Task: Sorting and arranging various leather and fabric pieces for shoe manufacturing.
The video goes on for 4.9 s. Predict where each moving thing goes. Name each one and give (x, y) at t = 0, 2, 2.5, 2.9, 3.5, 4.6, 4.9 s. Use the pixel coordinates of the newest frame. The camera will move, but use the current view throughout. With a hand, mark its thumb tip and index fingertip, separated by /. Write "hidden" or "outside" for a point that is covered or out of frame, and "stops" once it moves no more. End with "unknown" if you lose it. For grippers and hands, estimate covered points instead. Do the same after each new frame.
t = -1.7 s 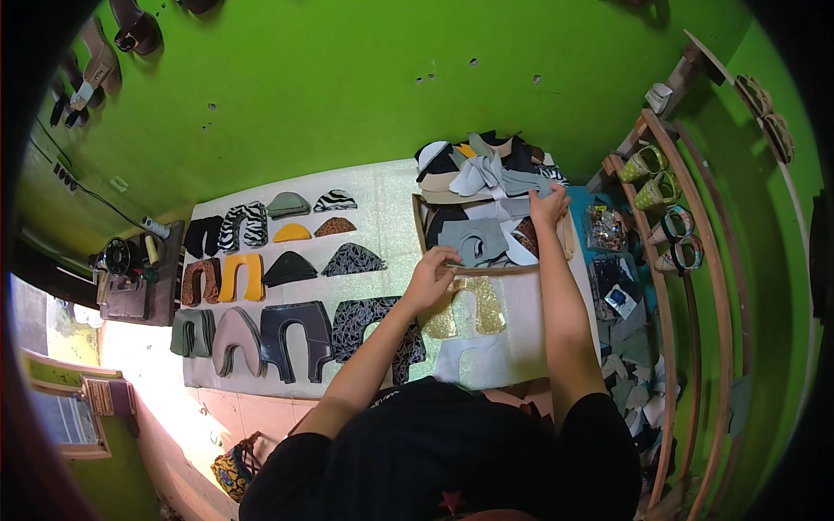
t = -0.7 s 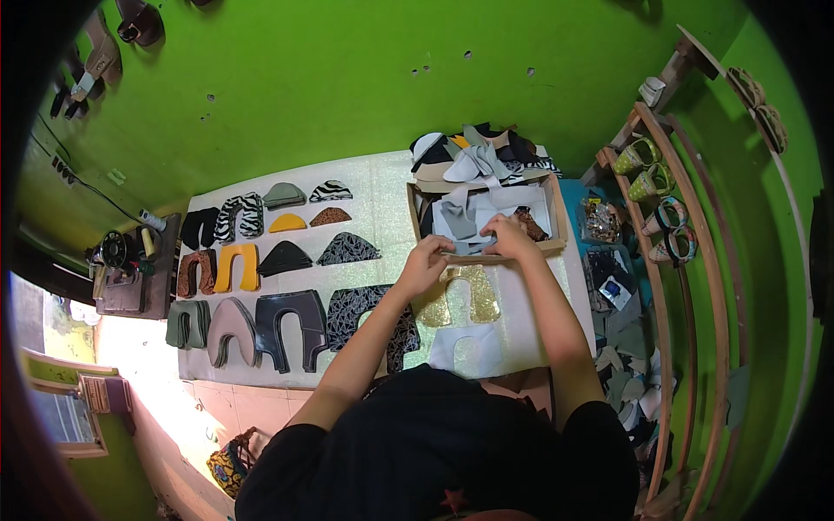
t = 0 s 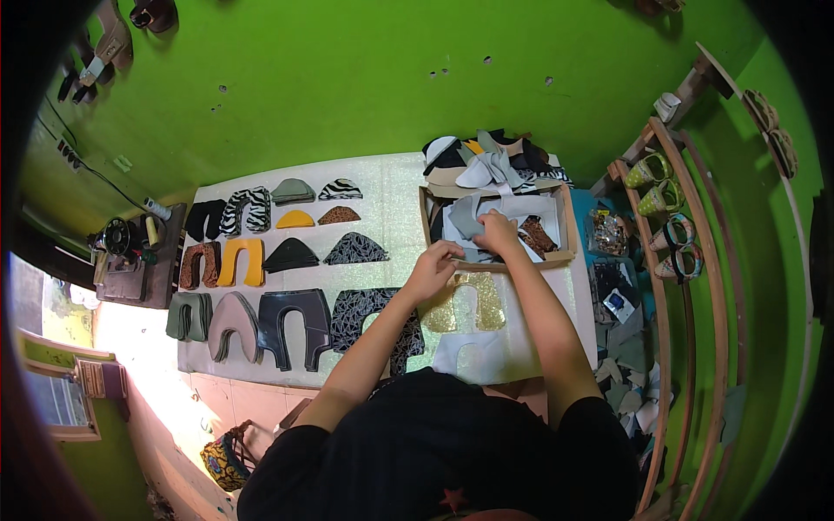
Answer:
pale grey U-shaped leather piece: (467, 215) (470, 267) (471, 273) (467, 290) (476, 299) (474, 337) (474, 337)
left hand: (454, 265)/(460, 255) (446, 277)/(439, 249) (460, 284)/(442, 274) (460, 300)/(443, 291) (464, 315)/(451, 304) (444, 349)/(443, 324) (445, 352)/(445, 325)
right hand: (477, 241)/(482, 226) (486, 274)/(490, 249) (482, 286)/(491, 257) (462, 301)/(480, 270) (475, 302)/(491, 272) (495, 343)/(502, 336) (496, 345)/(506, 336)

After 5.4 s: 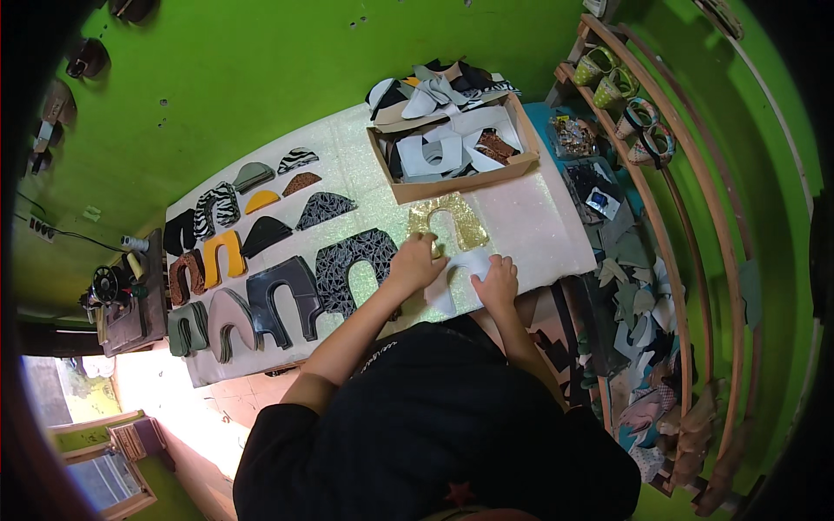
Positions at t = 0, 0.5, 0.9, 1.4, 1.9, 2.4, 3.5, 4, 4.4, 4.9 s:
pale grey U-shaped leather piece: (426, 98) (426, 98) (426, 98) (426, 98) (423, 97) (429, 102) (434, 139) (374, 149) (379, 162) (418, 200)
left hand: (446, 263)/(433, 241) (436, 212)/(423, 178) (438, 219)/(420, 172) (443, 220)/(424, 173) unknown
right hand: (476, 277)/(493, 259) (480, 197)/(489, 179) (449, 116)/(455, 99) (438, 101)/(444, 93) (447, 85)/(451, 85) (435, 70)/(442, 72) (459, 94)/(461, 93) (423, 163)/(428, 131) (420, 174)/(418, 159) (445, 214)/(440, 204)

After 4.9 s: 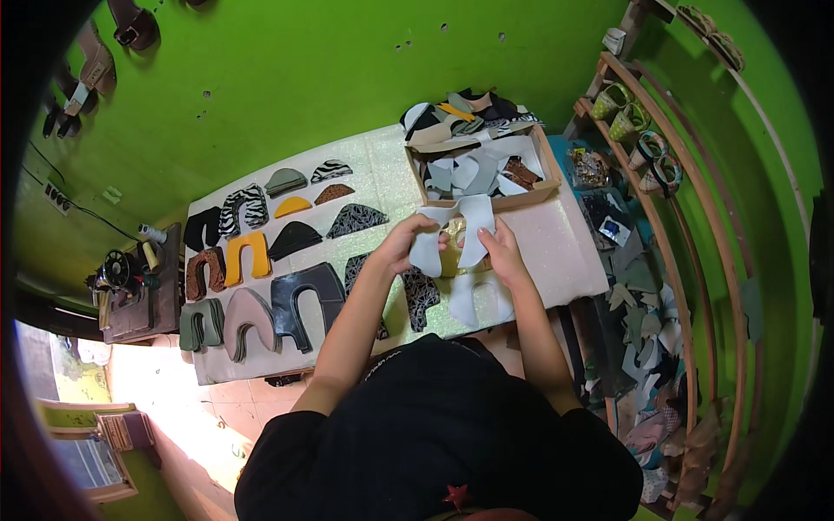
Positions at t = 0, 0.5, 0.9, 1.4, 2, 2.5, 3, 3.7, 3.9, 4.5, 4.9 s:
pale grey U-shaped leather piece: (456, 214) (438, 245) (447, 255) (483, 276) (484, 279) (486, 279) (480, 284) (472, 288) stops
pale grey U-shaped leather cutout: (480, 171) (480, 171) (480, 171) (480, 171) (480, 171) (480, 171) (480, 171) (480, 171) (480, 171) (461, 165) (450, 143)
left hand: (429, 221)/(443, 214) (420, 254)/(435, 254) (426, 263)/(440, 264) (460, 298)/(463, 284) (453, 296)/(454, 273) (460, 300)/(461, 283) (475, 299)/(470, 296) (456, 211)/(441, 193) (457, 210)/(436, 199) (437, 170)/(433, 167) (425, 174)/(419, 154)
right hand: (477, 230)/(472, 222) (458, 261)/(449, 257) (472, 268)/(465, 265) (506, 286)/(505, 280) (507, 287)/(512, 282) (508, 291)/(519, 285) (484, 288)/(481, 272) (488, 201)/(494, 182) (485, 174)/(496, 154) (487, 145)/(491, 146) (496, 127)/(500, 127)

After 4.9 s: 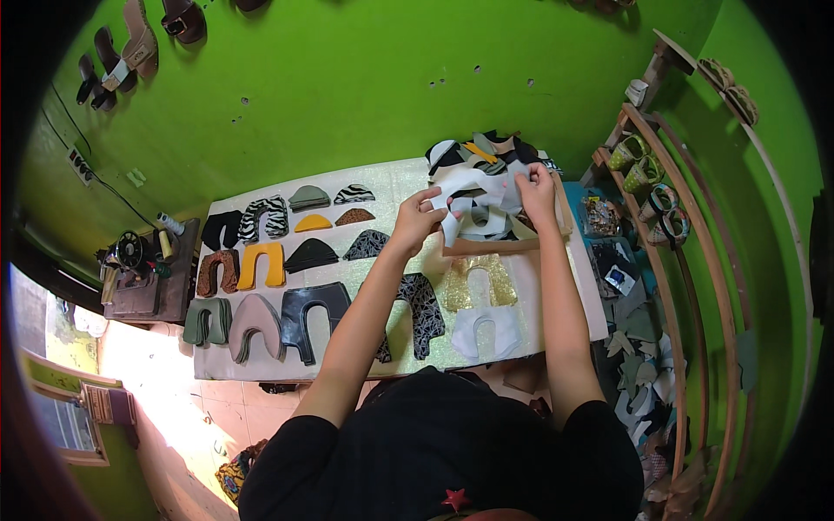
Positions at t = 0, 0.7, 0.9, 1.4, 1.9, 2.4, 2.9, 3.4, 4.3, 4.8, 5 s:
pale grey U-shaped leather cutout: (472, 184) (419, 245) (417, 246) (446, 252) (447, 253) (448, 254) (444, 259) (453, 279) (486, 303) (485, 312) (485, 313)
left hand: (445, 211)/(441, 191) (407, 229)/(408, 218) (410, 236)/(406, 221) (437, 258)/(440, 252) (427, 251)/(441, 243) (439, 263)/(446, 245) (441, 268)/(450, 236) (450, 301)/(461, 277) (463, 311)/(461, 310) (459, 329)/(455, 318) (460, 331)/(455, 321)
right hand: (516, 173)/(520, 173) (426, 273)/(430, 268) (421, 285)/(427, 280) (463, 242)/(464, 225) (458, 244)/(459, 238) (457, 245)/(459, 239) (455, 260)/(459, 246) (455, 286)/(463, 277) (510, 307)/(513, 303) (508, 318)/(513, 314) (508, 318)/(514, 314)

